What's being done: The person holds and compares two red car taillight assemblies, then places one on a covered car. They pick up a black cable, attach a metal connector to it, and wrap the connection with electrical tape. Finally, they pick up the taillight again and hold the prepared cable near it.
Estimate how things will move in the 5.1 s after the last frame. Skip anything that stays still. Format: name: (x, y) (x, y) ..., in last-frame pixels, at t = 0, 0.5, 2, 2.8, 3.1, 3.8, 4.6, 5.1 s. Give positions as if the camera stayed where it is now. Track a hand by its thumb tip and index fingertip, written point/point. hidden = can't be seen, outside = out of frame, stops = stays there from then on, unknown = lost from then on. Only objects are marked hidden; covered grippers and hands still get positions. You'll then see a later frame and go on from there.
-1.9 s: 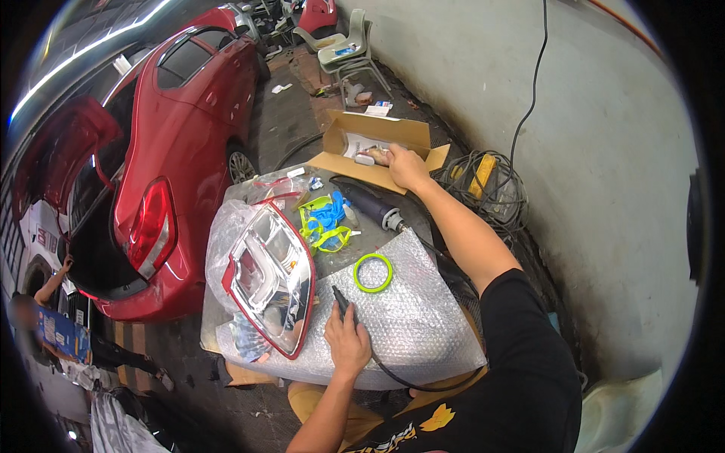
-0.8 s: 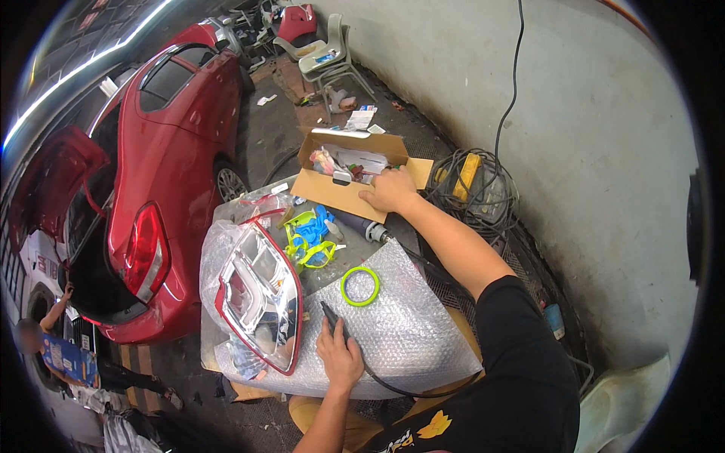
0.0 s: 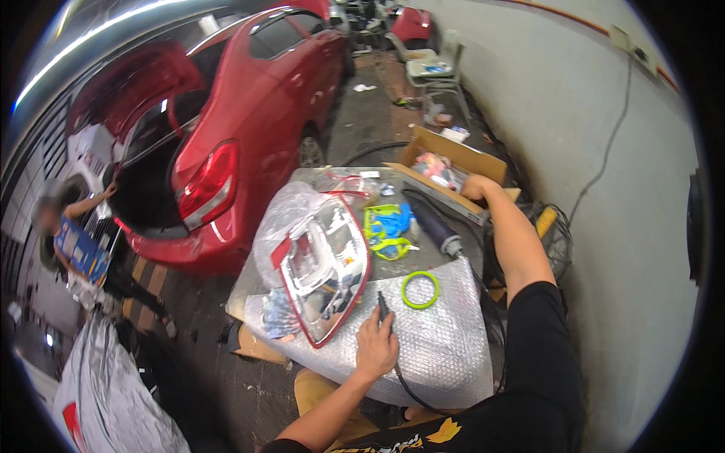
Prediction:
small clear plastic bag of bits: hidden (459, 162) (338, 352) (350, 351) (348, 352) (353, 362) (353, 361) (347, 365)
left hand: (393, 336)/(390, 314) (398, 339)/(385, 318) (333, 365)/(329, 345) (340, 373)/(338, 350) (336, 368)/(338, 352) (341, 367)/(338, 353) (347, 367)/(341, 348) (341, 369)/(335, 352)
right hand: (461, 198)/(465, 196) (459, 161)/(462, 163) (344, 346)/(355, 347) (368, 342)/(380, 336) (367, 345)/(374, 341) (365, 359)/(369, 354) (371, 357)/(376, 355) (364, 361)/(370, 362)

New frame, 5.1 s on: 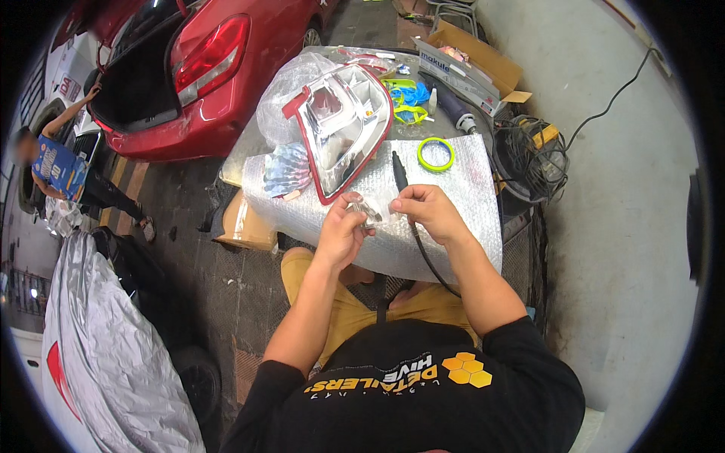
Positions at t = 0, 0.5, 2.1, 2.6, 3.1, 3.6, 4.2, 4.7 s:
small clear plastic bag of bits: (372, 211) (375, 218) (369, 234) (352, 233) (371, 230) (372, 229) (373, 234) (350, 226)
left hand: (364, 216)/(358, 196) (379, 234)/(375, 198) (367, 242)/(362, 232) (352, 238)/(355, 235) (371, 232)/(373, 226) (374, 235)/(368, 236) (376, 243)/(373, 241) (348, 229)/(352, 225)
right hand: (393, 205)/(396, 208) (393, 211)/(393, 209) (381, 237)/(386, 236) (363, 236)/(364, 232) (384, 233)/(387, 230) (384, 230)/(382, 225) (386, 236)/(387, 232) (363, 217)/(363, 212)

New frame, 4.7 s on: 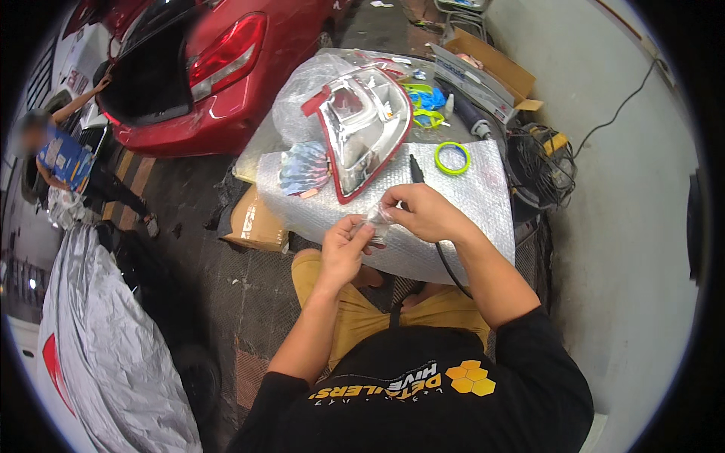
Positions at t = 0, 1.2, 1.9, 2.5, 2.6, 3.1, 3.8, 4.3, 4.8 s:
small clear plastic bag of bits: (373, 223) (391, 220) (386, 211) (384, 213) (386, 213) (392, 218) (399, 210) stops
left hand: (370, 225)/(374, 222) (383, 242)/(383, 207) (375, 231)/(362, 204) (378, 231)/(362, 203) (377, 230)/(358, 202) (378, 237)/(361, 204) (380, 215)/(376, 195) (390, 217)/(385, 193) (396, 223)/(385, 196)
right hand: (387, 214)/(387, 209) (411, 192)/(409, 192) (410, 187)/(412, 188) (405, 196)/(410, 195) (409, 196)/(414, 196) (420, 196)/(424, 200) (422, 200)/(423, 204) (427, 202)/(427, 204) (427, 205)/(427, 207)

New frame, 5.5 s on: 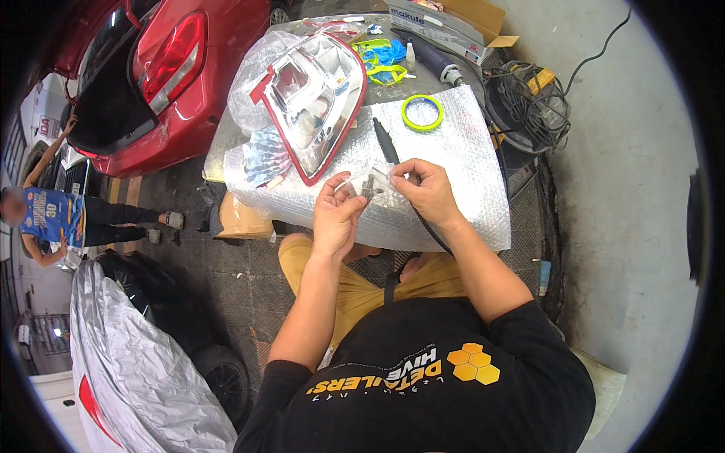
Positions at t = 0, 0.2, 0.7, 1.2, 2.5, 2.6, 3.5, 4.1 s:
small clear plastic bag of bits: (370, 183) (372, 185) (382, 182) (384, 189) (378, 194) (378, 193) (394, 192) (397, 179)
thin metal rotary bit: hidden hidden hidden hidden hidden hidden (392, 166) (400, 144)
left hand: (363, 198)/(349, 174) (364, 199)/(351, 176) (369, 199)/(356, 177) (373, 201)/(362, 180) (366, 200)/(364, 182) (365, 200)/(363, 180) (403, 213)/(403, 195) (405, 195)/(403, 183)
right hand: (394, 182)/(394, 180) (395, 185)/(390, 177) (405, 184)/(397, 173) (399, 192)/(388, 185) (391, 190)/(386, 187) (390, 187)/(387, 185) (397, 155)/(398, 157) (406, 129)/(398, 136)

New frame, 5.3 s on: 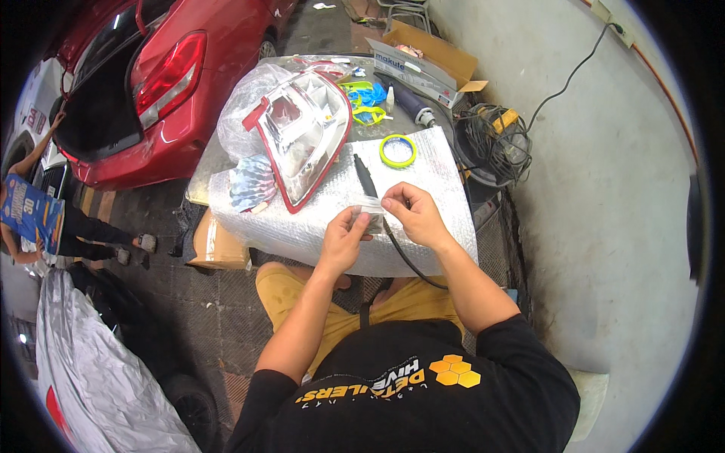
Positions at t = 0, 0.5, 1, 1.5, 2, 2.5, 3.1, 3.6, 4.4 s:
small clear plastic bag of bits: (369, 214) (373, 227) (380, 241) (377, 252) (364, 252) (300, 246) (301, 233) (307, 237) (308, 236)
thin metal rotary bit: hidden hidden hidden hidden hidden (345, 213) (287, 167) (285, 169) (288, 181)
left hand: (365, 214)/(373, 212) (372, 228)/(371, 221) (372, 247)/(369, 241) (370, 257)/(365, 253) (352, 254)/(345, 251) (293, 239)/(289, 235) (292, 196)/(291, 188) (295, 194)/(299, 188) (296, 195)/(300, 186)
right hand: (384, 203)/(384, 203) (391, 227)/(393, 221) (398, 243)/(400, 236) (398, 251)/(400, 246) (390, 235)/(387, 216) (343, 213)/(338, 208) (293, 170)/(296, 165) (292, 171)/(293, 167) (295, 186)/(298, 182)

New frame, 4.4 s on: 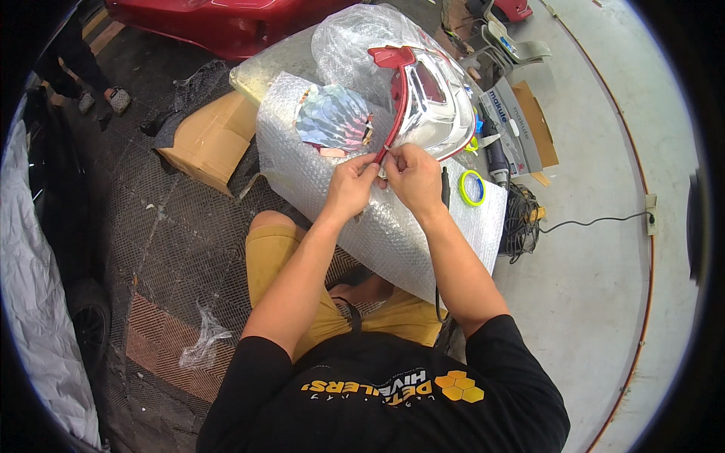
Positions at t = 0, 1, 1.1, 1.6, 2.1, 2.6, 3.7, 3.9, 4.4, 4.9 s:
black rotary tool handpiece with flexible cable: (445, 188) (445, 188) (445, 188) (445, 188) (445, 188) (445, 188) (458, 295) (453, 293) stops
small clear plastic bag of bits: (359, 214) (406, 251) (413, 255) (442, 262) (561, 169) hidden hidden hidden hidden hidden
thin metal rotary bit: (386, 148) (419, 222) (427, 227) (449, 238) (423, 241) (393, 244) (468, 278) (463, 275) (459, 270) (450, 265)
left hand: (377, 165)/(381, 158) (416, 218)/(409, 220) (424, 223)/(417, 224) (447, 232)/(440, 236) (421, 231)/(416, 236) (387, 240)/(386, 239) (466, 274)/(473, 263) (459, 272)/(467, 262) (455, 270)/(463, 260) (449, 265)/(453, 253)
right hand: (390, 159)/(397, 158) (409, 257)/(405, 252) (417, 263)/(414, 256) (445, 279)/(447, 274) (571, 172)/(565, 172) (448, 197)/(455, 197) (456, 306)/(452, 289) (451, 304)/(448, 287) (454, 302)/(450, 285) (447, 298)/(448, 279)

